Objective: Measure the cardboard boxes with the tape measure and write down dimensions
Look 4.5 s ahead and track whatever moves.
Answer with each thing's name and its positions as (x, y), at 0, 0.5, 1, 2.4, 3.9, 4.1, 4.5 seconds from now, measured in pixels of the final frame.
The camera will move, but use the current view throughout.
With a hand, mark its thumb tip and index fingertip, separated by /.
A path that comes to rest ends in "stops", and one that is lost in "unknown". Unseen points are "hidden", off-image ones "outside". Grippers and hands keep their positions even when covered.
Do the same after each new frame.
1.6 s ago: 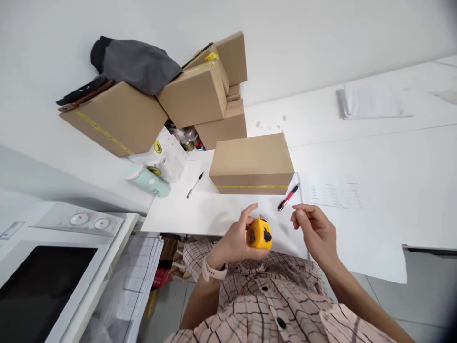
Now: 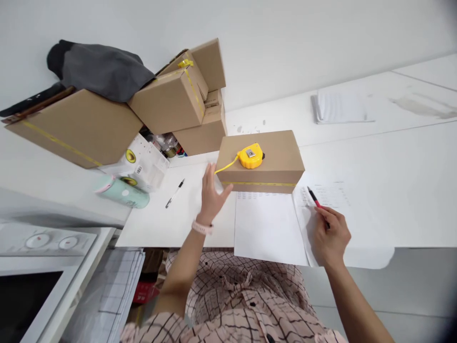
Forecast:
red and black pen: (316, 201) (345, 192) (332, 227) (284, 200) stops
left hand: (235, 190)/(221, 166) (247, 250)/(260, 232) (275, 268)/(272, 238) (270, 238)/(269, 226) (273, 226)/(271, 211) stops
right hand: (319, 215)/(313, 208) (342, 198)/(345, 196) (352, 239)/(339, 227) (265, 198)/(270, 199) (267, 197)/(274, 203) stops

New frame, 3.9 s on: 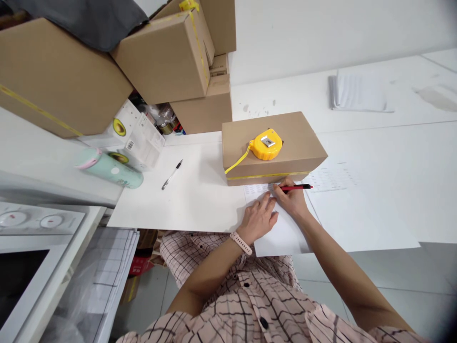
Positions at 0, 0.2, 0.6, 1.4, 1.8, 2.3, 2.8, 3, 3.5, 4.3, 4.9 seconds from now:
yellow tape measure: (267, 145) (267, 145) (267, 145) (267, 145) (267, 145) (267, 145) (267, 145) (267, 145) (272, 146) (272, 144) (245, 240)
red and black pen: (293, 188) (295, 187) (294, 186) (295, 186) (296, 186) (296, 187) (324, 207) stops
left hand: (277, 213)/(274, 199) (277, 214)/(275, 199) (277, 214)/(274, 199) (277, 214)/(275, 200) (276, 214)/(275, 200) (276, 214)/(275, 200) (274, 212)/(273, 199) (273, 212)/(273, 200) (277, 155)/(270, 135) (286, 158)/(276, 143) (247, 251)/(247, 221)
right hand: (274, 185)/(280, 191) (274, 185)/(281, 191) (274, 185)/(281, 191) (276, 185)/(282, 190) (276, 185)/(283, 191) (276, 184)/(283, 190) (317, 198)/(314, 187) (330, 198)/(324, 181) (327, 195)/(318, 184) (346, 195)/(337, 185) (297, 231)/(289, 233)

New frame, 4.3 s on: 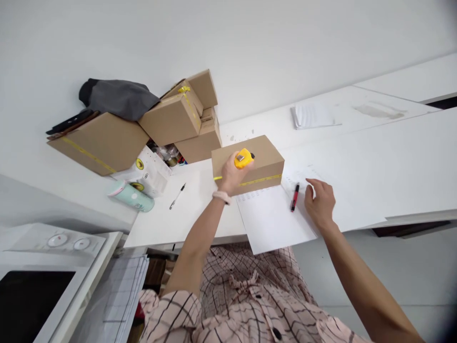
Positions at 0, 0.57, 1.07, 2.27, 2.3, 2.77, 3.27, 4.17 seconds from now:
yellow tape measure: (243, 159) (237, 235) (190, 178) (204, 166) (204, 166) (204, 166) (222, 208) (271, 201)
left hand: (254, 166)/(246, 158) (237, 239)/(237, 219) (186, 172)/(189, 174) (200, 160)/(203, 165) (200, 160)/(203, 165) (200, 160)/(204, 165) (221, 208)/(227, 196) (270, 187)/(272, 190)
right hand: (309, 188)/(303, 183) (270, 216)/(269, 222) (282, 142)/(290, 146) unknown

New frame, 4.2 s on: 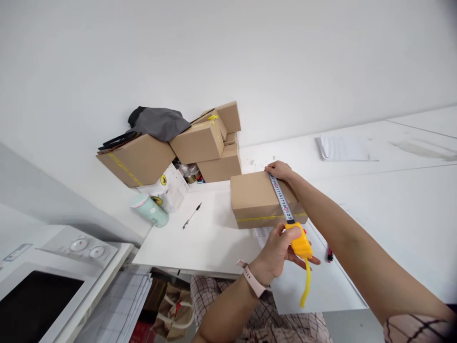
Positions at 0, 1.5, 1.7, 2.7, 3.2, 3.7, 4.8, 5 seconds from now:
small cardboard box with yellow tape: (267, 199) (277, 205) (277, 206) (276, 207) (276, 211) (276, 211) (271, 219) (258, 201)
yellow tape measure: (299, 241) (281, 286) (283, 293) (295, 311) (286, 266) (287, 266) (218, 245) (219, 227)
left hand: (302, 229)/(302, 230) (289, 304)/(283, 267) (293, 310)/(285, 275) (310, 338)/(295, 295) (295, 279)/(285, 246) (295, 274)/(285, 246) (218, 241)/(216, 229) (221, 224)/(216, 216)
right hand: (265, 170)/(271, 174) (303, 178)/(292, 178) (303, 179)/(292, 179) (294, 182)/(277, 179) (294, 185)/(278, 181) (295, 187)/(277, 181) (302, 215)/(313, 201) (285, 197)/(295, 187)

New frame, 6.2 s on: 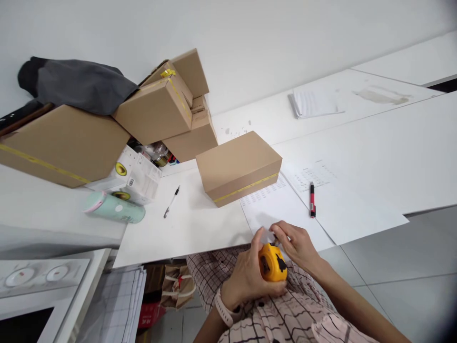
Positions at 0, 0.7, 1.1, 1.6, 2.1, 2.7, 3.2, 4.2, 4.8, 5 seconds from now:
yellow tape measure: (273, 263) (219, 165) stops
red and black pen: (312, 199) (317, 200) (330, 194) (291, 180) (284, 186) (283, 185) stops
left hand: (283, 286)/(262, 227) (226, 167)/(217, 150) (271, 211)/(272, 199) (278, 219)/(274, 199) stops
right hand: (276, 224)/(272, 233) (307, 188)/(312, 182) (308, 188)/(298, 182) (273, 185)/(276, 188) (271, 189)/(277, 194) (271, 189)/(278, 195) (271, 190)/(279, 195) (272, 188)/(279, 193) stops

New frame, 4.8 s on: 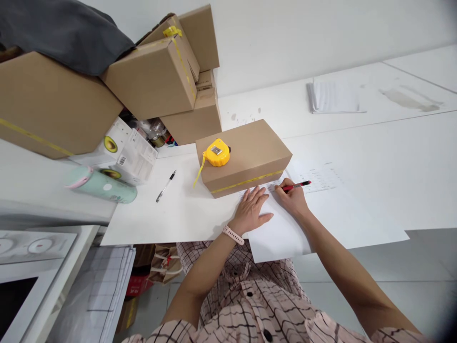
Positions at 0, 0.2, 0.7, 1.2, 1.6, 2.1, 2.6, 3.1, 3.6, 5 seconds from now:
yellow tape measure: (218, 152) (218, 152) (218, 152) (218, 152) (222, 153) (278, 238) (204, 203) (222, 216) (188, 184) (175, 170)
right hand: (274, 186)/(281, 192) (276, 184)/(283, 191) (317, 197)/(309, 180) (314, 194)/(306, 187) (315, 194)/(307, 189) (300, 214)/(285, 215) (327, 175)/(330, 179) (245, 193)/(235, 206) (280, 129)/(284, 141) (259, 137)/(263, 146)

